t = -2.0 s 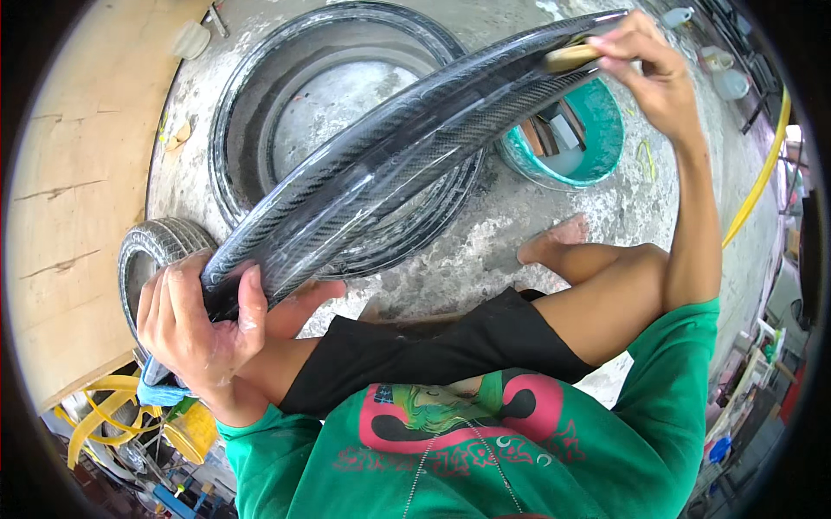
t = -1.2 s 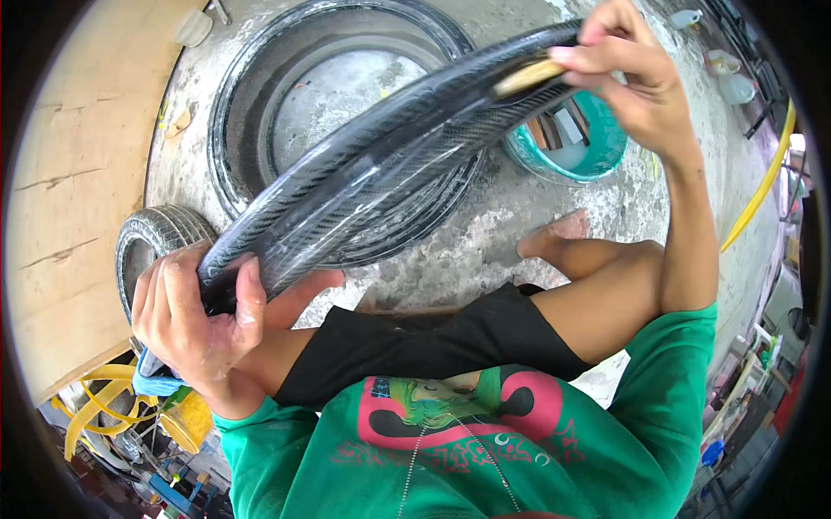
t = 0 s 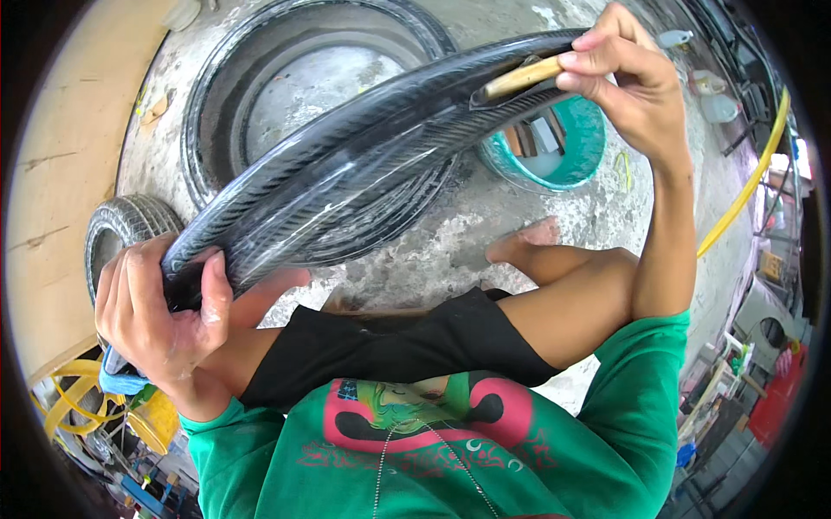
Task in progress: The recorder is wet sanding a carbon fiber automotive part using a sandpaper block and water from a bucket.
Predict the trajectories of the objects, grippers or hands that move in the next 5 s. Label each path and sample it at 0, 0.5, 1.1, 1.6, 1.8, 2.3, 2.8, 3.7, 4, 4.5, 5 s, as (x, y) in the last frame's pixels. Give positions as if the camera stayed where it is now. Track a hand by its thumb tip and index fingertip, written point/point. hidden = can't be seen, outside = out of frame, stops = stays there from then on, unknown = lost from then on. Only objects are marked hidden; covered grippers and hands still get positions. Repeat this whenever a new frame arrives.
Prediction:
long carbon fiber spoiler: (353, 158) (371, 160) (366, 172) (356, 164) (378, 166) (345, 170) (358, 166) (351, 188) (357, 179) (352, 179) (333, 184)
wooden sanding block with black sandpaper: (525, 78) (596, 71) (539, 90) (563, 67) (597, 83) (513, 85) (583, 75) (582, 92) (581, 84) (509, 109) (446, 133)
left hand: (209, 252)/(175, 237) (221, 248)/(187, 229) (222, 256)/(181, 241) (212, 258)/(172, 244) (225, 255)/(187, 239) (212, 262)/(177, 251) (222, 249)/(182, 240) (268, 245)/(191, 237) (261, 243)/(188, 238) (258, 248)/(184, 244) (245, 251)/(177, 253)
right hand: (573, 80)/(573, 62) (615, 83)/(617, 69) (592, 85)/(594, 72) (599, 74)/(603, 68) (611, 85)/(617, 81) (574, 80)/(574, 72) (604, 85)/(602, 65) (604, 96)/(603, 77) (603, 93)/(604, 81) (563, 105)/(557, 85) (536, 121)/(532, 98)

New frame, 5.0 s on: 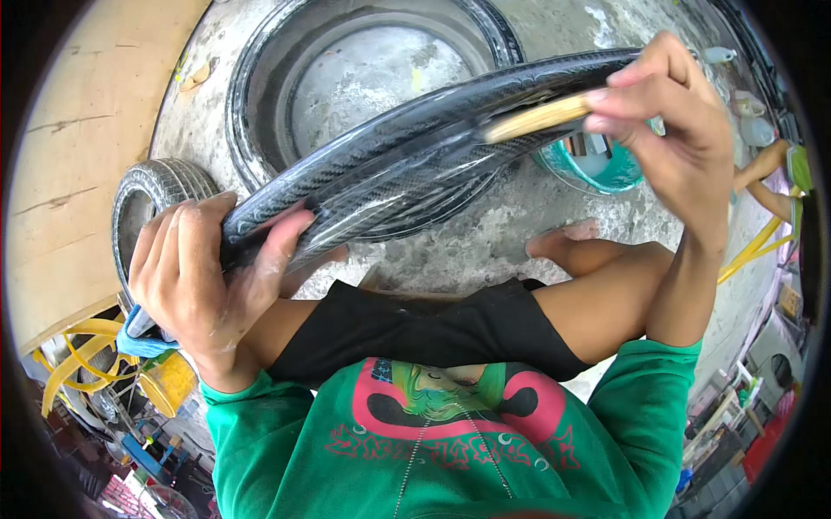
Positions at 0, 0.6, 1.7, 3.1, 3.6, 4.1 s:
long carbon fiber spoiler: (409, 153) (317, 162) (243, 215) stops
wooden sanding block with black sandpaper: (539, 118) (474, 54) (197, 100) (178, 56) stops
left hand: (315, 210)/(236, 204) (299, 216)/(210, 130) (145, 157)/(156, 116) (130, 160)/(128, 151) (145, 164)/(117, 136) (141, 158)/(117, 130)
right hand: (624, 122)/(625, 100) (580, 83)/(592, 47) (244, 186)/(210, 15) (193, 139)/(218, 66) (194, 121)/(222, 67) (190, 136)/(222, 63)

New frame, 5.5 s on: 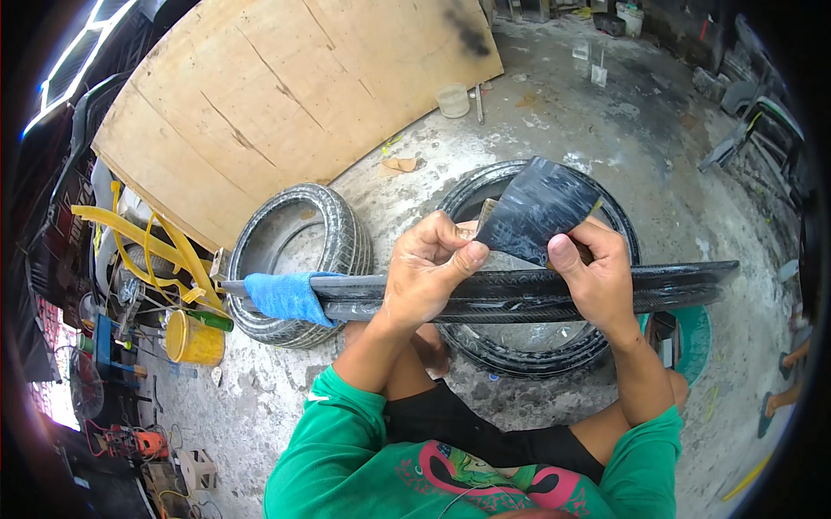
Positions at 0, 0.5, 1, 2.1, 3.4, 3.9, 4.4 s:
long carbon fiber spoiler: (480, 296) (480, 296) (480, 296) (480, 296) (577, 272) (564, 292) (560, 311)
wooden sanding block with black sandpaper: (538, 211) (531, 211) (529, 213) (472, 272) (694, 379) (727, 317) (725, 306)
left hand: (480, 250)/(460, 255) (484, 254)/(469, 251) (482, 253)/(460, 219) (443, 259)/(440, 216) (462, 269)/(433, 231) (454, 282)/(414, 261) (441, 285)/(421, 265)
right hand: (542, 242)/(549, 240) (540, 243)/(551, 238) (537, 244)/(553, 238) (504, 292)/(502, 258) (670, 374)/(669, 370) (722, 325)/(727, 310) (710, 308)/(717, 290)

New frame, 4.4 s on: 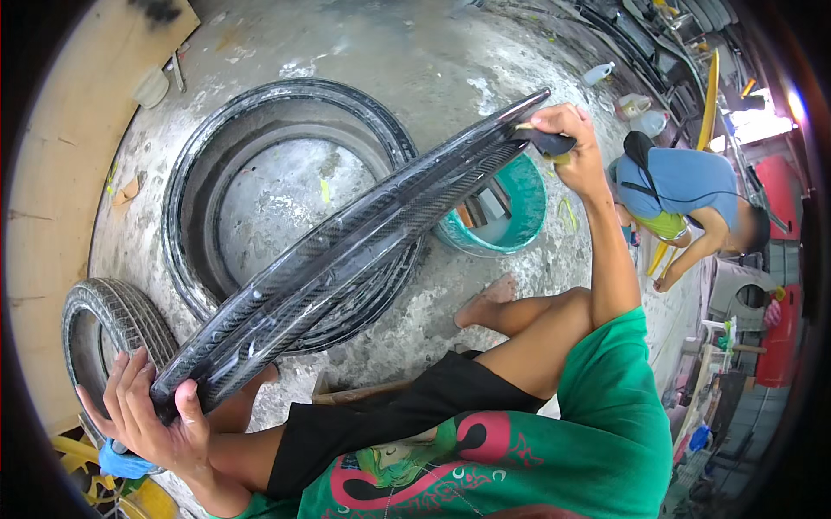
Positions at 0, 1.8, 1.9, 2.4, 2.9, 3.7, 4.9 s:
long carbon fiber spoiler: (325, 270) (319, 284) (310, 287) (288, 294) (288, 301) stops
wooden sanding block with black sandpaper: (548, 141) (537, 141) (541, 142) (486, 180) (482, 185) (491, 172) (487, 167)
left hand: (174, 377)/(146, 369) (178, 388)/(146, 385) (190, 372)/(148, 374) (193, 371)/(147, 376) (193, 376)/(149, 385) (186, 375)/(147, 381) (199, 373)/(151, 386)
right hand: (525, 151)/(527, 129) (503, 148)/(516, 142) (511, 151)/(523, 144) (466, 178)/(476, 168) (458, 182)/(460, 169) (472, 177)/(483, 167) (470, 179)/(485, 171)

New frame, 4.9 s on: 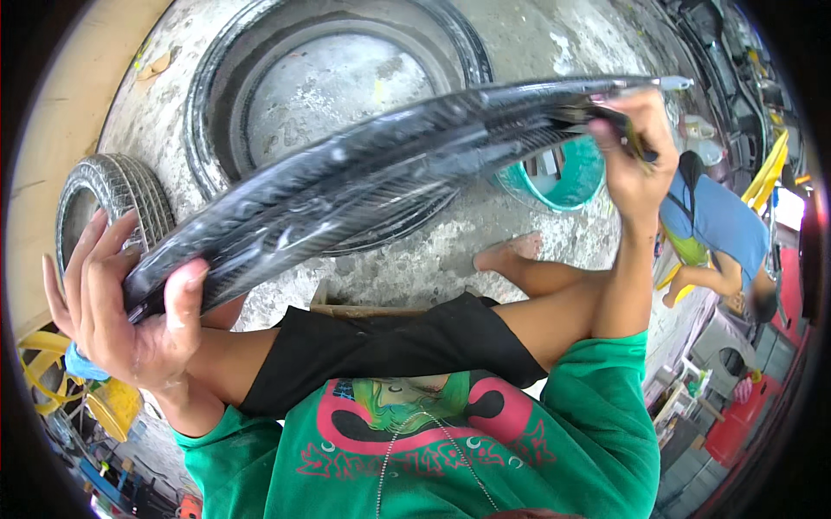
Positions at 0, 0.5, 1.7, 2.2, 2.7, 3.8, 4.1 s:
long carbon fiber spoiler: (351, 182) (368, 193) (356, 165) (374, 183) (367, 173) (217, 286) (247, 271)
wooden sanding block with black sandpaper: (610, 125) (637, 138) (621, 130) (644, 134) (649, 137) (391, 312) (399, 320)
left hand: (210, 248)/(137, 258) (225, 247)/(149, 256) (199, 236)/(136, 228) (212, 253)/(143, 247) (209, 244)/(142, 243) (313, 352)/(281, 348) (306, 346)/(253, 345)
right hand: (587, 128)/(608, 127) (610, 133)/(623, 130) (594, 122)/(609, 119) (631, 122)/(639, 126) (631, 123)/(642, 131) (405, 362)/(368, 288) (367, 350)/(390, 280)

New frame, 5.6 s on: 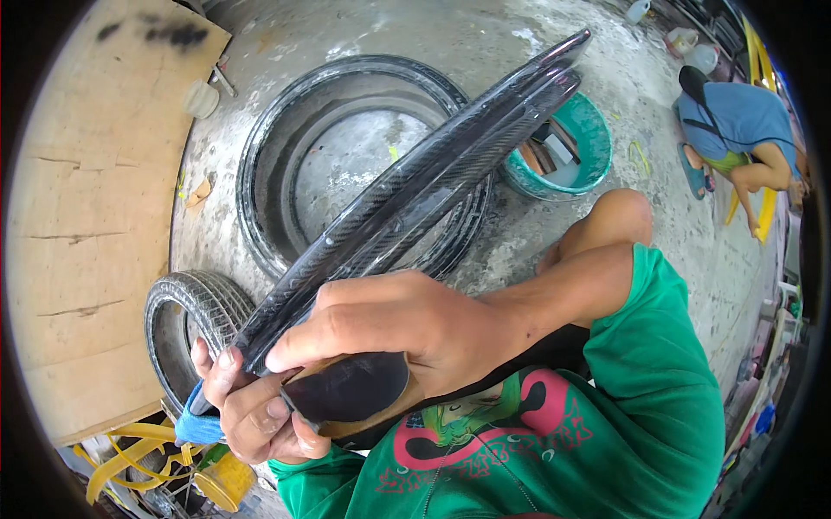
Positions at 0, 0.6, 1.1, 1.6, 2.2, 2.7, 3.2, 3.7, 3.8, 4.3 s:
long carbon fiber spoiler: (383, 214) (352, 254) (379, 246) (359, 260) (360, 259) (364, 254) (380, 233) (394, 211) (398, 210) (347, 234)
wooden sanding block with black sandpaper: (348, 389) (511, 205) (534, 156) (523, 178) (557, 120) (525, 162) (513, 247) (604, 117) (615, 105) (564, 161)
left hand: (304, 410)/(276, 400) (260, 351)/(204, 318) (306, 332)/(237, 284) (302, 339)/(238, 301) (324, 321)/(242, 276) (317, 325)/(242, 285) (305, 320)/(235, 293) (289, 318)/(235, 294) (281, 317)/(230, 292) (280, 289)/(239, 274)
right hand: (341, 413)/(311, 366) (485, 198)/(453, 175) (520, 167)/(511, 139) (507, 168)/(504, 146) (534, 129)/(525, 118) (508, 158)/(502, 145) (520, 243)/(468, 193) (589, 117)/(577, 78) (600, 103)/(596, 79) (555, 164)/(556, 161)

